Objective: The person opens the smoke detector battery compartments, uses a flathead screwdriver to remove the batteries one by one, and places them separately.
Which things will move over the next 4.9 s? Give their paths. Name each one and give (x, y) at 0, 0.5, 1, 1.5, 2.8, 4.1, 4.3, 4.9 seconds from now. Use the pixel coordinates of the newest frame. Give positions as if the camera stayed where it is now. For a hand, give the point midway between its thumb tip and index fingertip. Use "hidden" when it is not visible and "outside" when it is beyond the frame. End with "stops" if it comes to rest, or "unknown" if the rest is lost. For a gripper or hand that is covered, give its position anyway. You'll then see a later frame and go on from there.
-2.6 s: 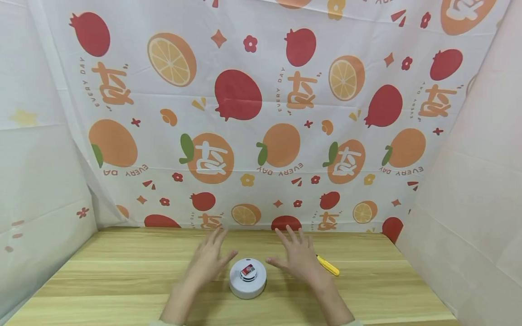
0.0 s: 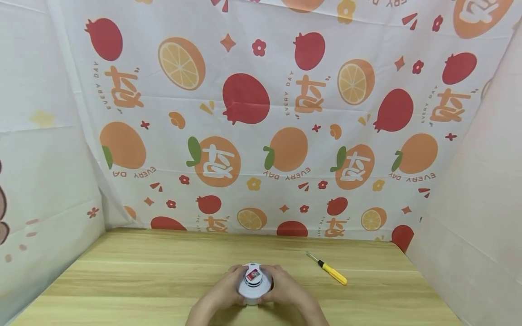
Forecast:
round white smoke detector: (254, 283) (255, 280) (254, 276) (255, 273) (257, 267) (259, 272) (258, 273) (260, 277)
left hand: (233, 287) (235, 282) (237, 276) (231, 279) (235, 267) (233, 269) (232, 268) (232, 273)
right hand: (244, 286) (249, 283) (250, 282) (252, 277) (255, 266) (257, 263) (257, 264) (259, 267)

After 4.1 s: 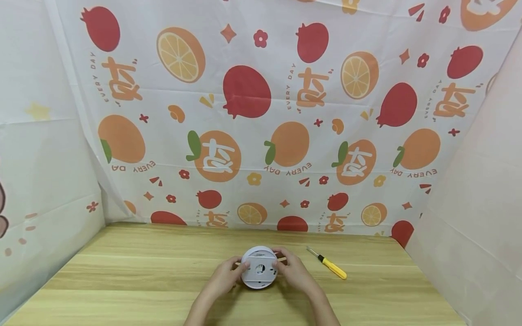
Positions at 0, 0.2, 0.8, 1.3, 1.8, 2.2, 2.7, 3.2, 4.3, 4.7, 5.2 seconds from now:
left hand: (234, 264) (233, 264) (232, 268) (232, 268) (231, 267) (234, 266) (238, 269) (239, 270) stops
right hand: (258, 258) (257, 259) (259, 262) (260, 265) stops

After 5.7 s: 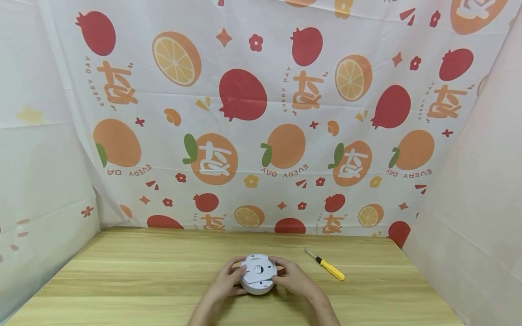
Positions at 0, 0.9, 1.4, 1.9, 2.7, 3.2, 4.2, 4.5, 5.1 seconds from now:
white plastic mounting plate: (259, 269) (259, 270) (258, 271) (258, 270) (262, 270) (262, 271) (264, 269) (267, 268) (282, 265)
right hand: (255, 269) (251, 271) (251, 272) (248, 274) (254, 275) (250, 275) (252, 274) (255, 273) (271, 270)

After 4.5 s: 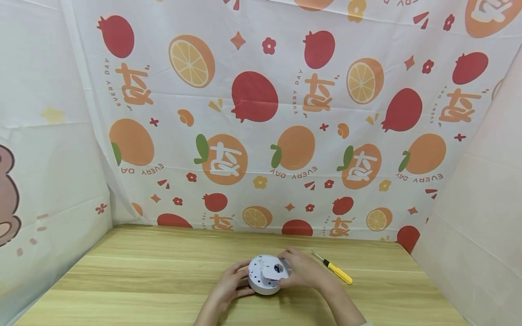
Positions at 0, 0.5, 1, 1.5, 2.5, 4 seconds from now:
white plastic mounting plate: (276, 268) (290, 266) (300, 266) (310, 265) (314, 275) (317, 278)
right hand: (264, 273) (279, 270) (288, 269) (298, 269) (304, 281) (306, 272)

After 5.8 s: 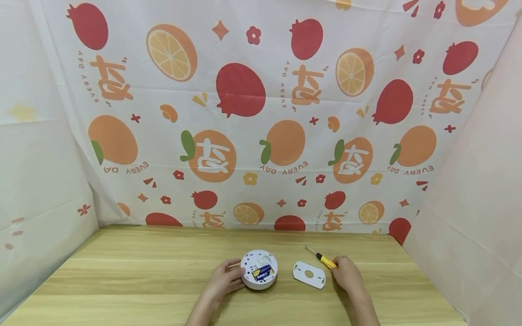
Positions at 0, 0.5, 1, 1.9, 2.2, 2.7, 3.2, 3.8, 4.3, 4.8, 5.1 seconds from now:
yellow-handled flathead screwdriver: (325, 261) (324, 256) (319, 251) (305, 258) (302, 261) (300, 263) (299, 262) (296, 263) (292, 263) (284, 263) (281, 265)
right hand: (320, 269) (319, 263) (314, 257) (300, 259) (298, 262) (296, 263) (295, 263) (292, 261) (289, 262) (283, 259) (278, 258)

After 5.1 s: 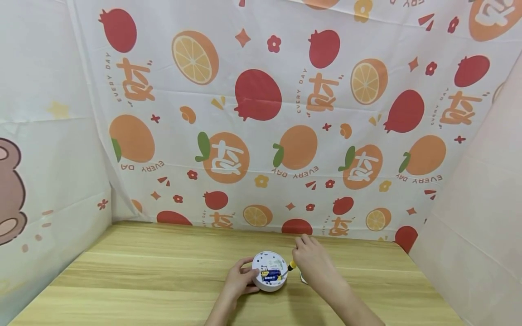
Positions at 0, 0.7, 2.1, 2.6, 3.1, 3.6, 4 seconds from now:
yellow-handled flathead screwdriver: (292, 266) (298, 266) (309, 271) (309, 271) (311, 271) (312, 270) (313, 267)
right hand: (289, 259) (298, 261) (304, 273) (304, 274) (306, 274) (307, 274) (309, 270)

